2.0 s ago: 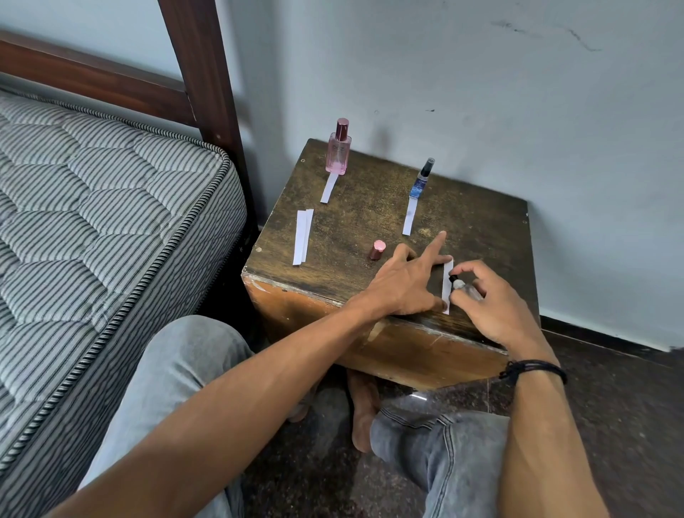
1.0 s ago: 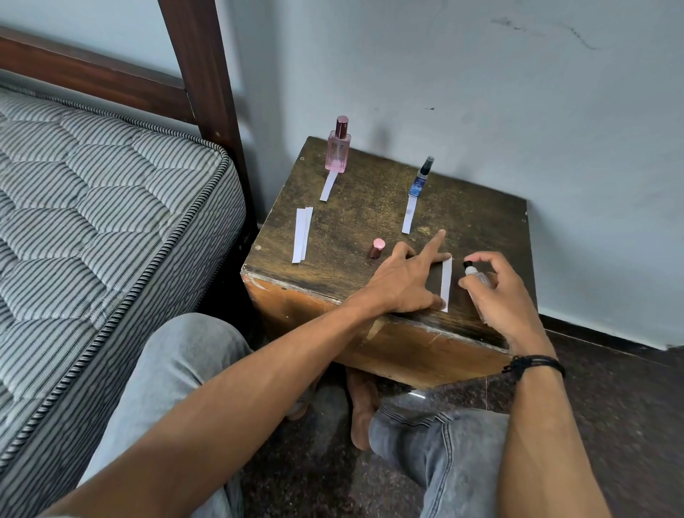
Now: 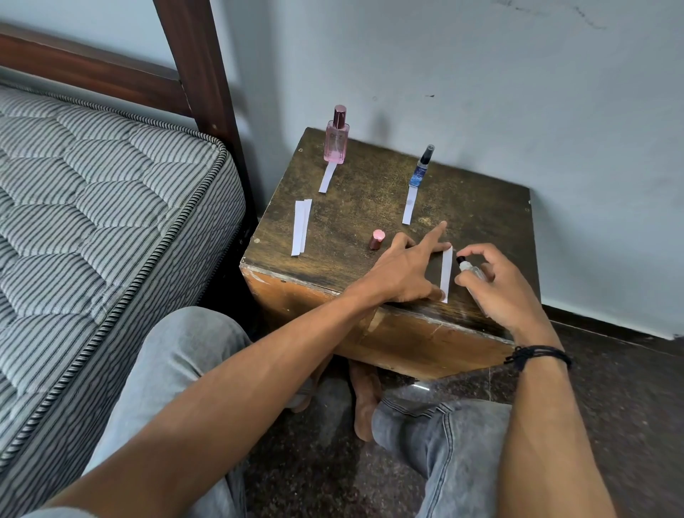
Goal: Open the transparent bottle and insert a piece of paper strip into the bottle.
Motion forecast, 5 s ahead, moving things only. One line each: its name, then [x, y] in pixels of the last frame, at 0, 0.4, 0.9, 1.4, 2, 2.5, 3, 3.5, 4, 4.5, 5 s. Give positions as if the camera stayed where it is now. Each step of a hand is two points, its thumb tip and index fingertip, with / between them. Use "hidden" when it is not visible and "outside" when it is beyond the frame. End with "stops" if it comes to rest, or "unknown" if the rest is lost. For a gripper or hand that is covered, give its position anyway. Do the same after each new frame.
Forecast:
clear glass perfume bottle: [476, 276] [470, 273] [468, 273] [465, 273] [473, 272] [477, 261] [435, 247] [416, 248] [413, 250] [415, 257] [397, 246]
metallic pink bottle cap: [376, 239] [376, 239] [376, 239] [376, 239] [376, 239] [380, 237] [403, 202] [410, 218] [412, 226] [420, 236] [406, 227]
left hand: [439, 298]/[439, 222] [439, 299]/[438, 223] [439, 298]/[438, 223] [437, 299]/[438, 223] [440, 285]/[440, 220] [383, 236]/[383, 221] [400, 194]/[400, 188] [410, 211]/[412, 202] [416, 222]/[418, 211] [425, 235]/[431, 227] [412, 230]/[421, 216]
right hand: [457, 274]/[457, 254] [451, 271]/[450, 255] [446, 276]/[457, 260] [444, 275]/[454, 260] [449, 265]/[461, 254] [458, 244]/[476, 233] [418, 239]/[432, 222] [398, 246]/[411, 227] [394, 249]/[411, 232] [397, 259]/[416, 239] [382, 248]/[400, 223]

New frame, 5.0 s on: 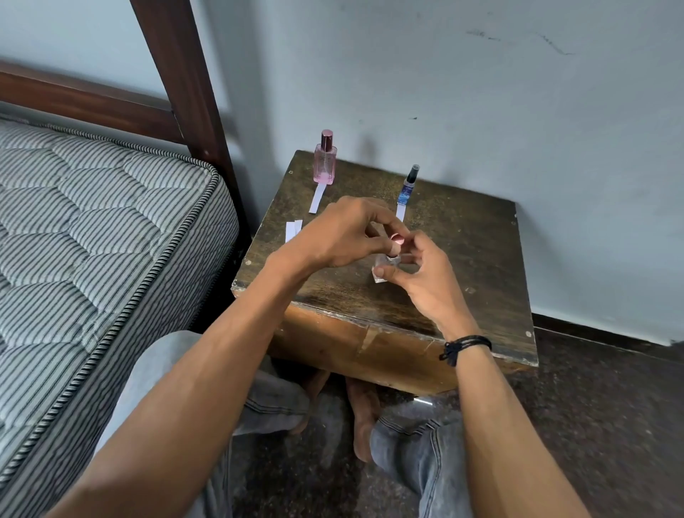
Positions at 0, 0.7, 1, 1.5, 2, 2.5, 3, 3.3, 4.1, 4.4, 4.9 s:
white paper strip: [428, 303] [428, 303] [428, 303] [426, 281] [429, 282] [427, 283] [427, 279] stops
left hand: [399, 249]/[408, 235] [435, 235]/[436, 234] [443, 337]/[435, 328] [447, 334]/[433, 317] [442, 328]/[427, 306] stops
right hand: [372, 267]/[388, 241] [455, 259]/[449, 255] [447, 262]/[439, 255] [437, 261]/[434, 257] [437, 260]/[434, 259] [437, 260]/[434, 259] [440, 257]/[437, 257] [436, 258]/[435, 255] [441, 255]/[446, 244] stops

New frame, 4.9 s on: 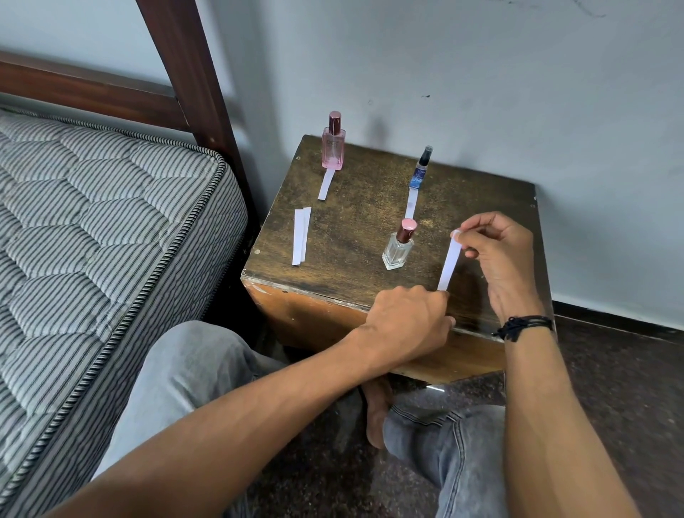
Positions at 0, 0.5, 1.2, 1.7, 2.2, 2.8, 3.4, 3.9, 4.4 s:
white paper strip: [450, 262] [451, 261] [449, 262] [451, 262] [449, 261] [445, 264] [449, 265] [463, 258] [481, 261]
left hand: [452, 314]/[440, 292] [452, 313]/[440, 289] [452, 313]/[440, 290] [452, 313]/[440, 290] [452, 313]/[441, 289] [454, 316]/[442, 291] [460, 321]/[449, 292] [455, 311]/[449, 308] [468, 302]/[455, 303]
right hand: [455, 237]/[461, 228] [458, 238]/[463, 229] [454, 236]/[461, 229] [459, 237]/[465, 228] [454, 237]/[462, 229] [446, 243]/[451, 229] [456, 243]/[457, 233] [470, 238]/[473, 233] [489, 243]/[500, 234]

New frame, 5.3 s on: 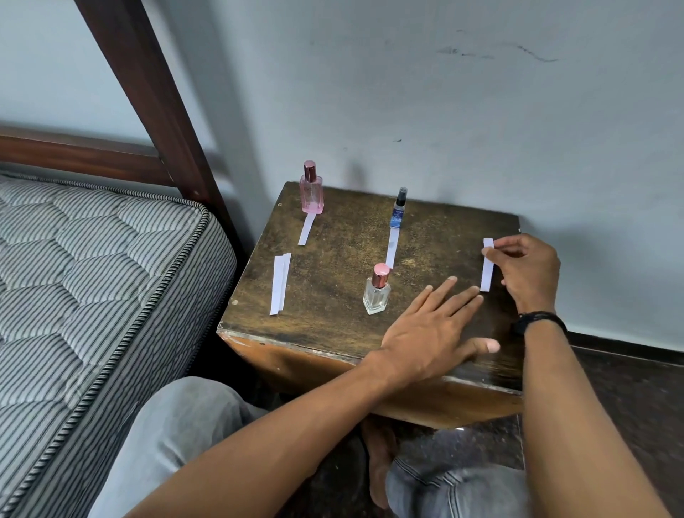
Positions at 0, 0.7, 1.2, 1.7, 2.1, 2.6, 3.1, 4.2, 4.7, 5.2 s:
clear glass perfume bottle: [376, 296] [376, 296] [376, 296] [376, 296] [376, 296] [376, 296] [376, 296] [417, 274] [501, 227] [499, 230]
metallic pink bottle cap: [381, 276] [381, 276] [381, 276] [381, 276] [381, 276] [381, 276] [381, 276] [423, 251] [511, 208] [511, 208]
left hand: [494, 342]/[476, 292] [501, 335]/[486, 289] [507, 327]/[489, 290] [510, 328]/[495, 292] [510, 326]/[495, 288] [499, 327]/[488, 297] [372, 348]/[376, 340] [413, 283]/[409, 258] [490, 234]/[492, 214] [489, 234]/[493, 215]
right hand: [483, 248]/[491, 246] [497, 243]/[492, 241] [501, 251]/[485, 245] [506, 250]/[487, 247] [512, 245]/[496, 241] [526, 251]/[514, 248] [410, 321]/[398, 289] [421, 286]/[423, 263] [501, 242]/[505, 224] [503, 244]/[507, 227]

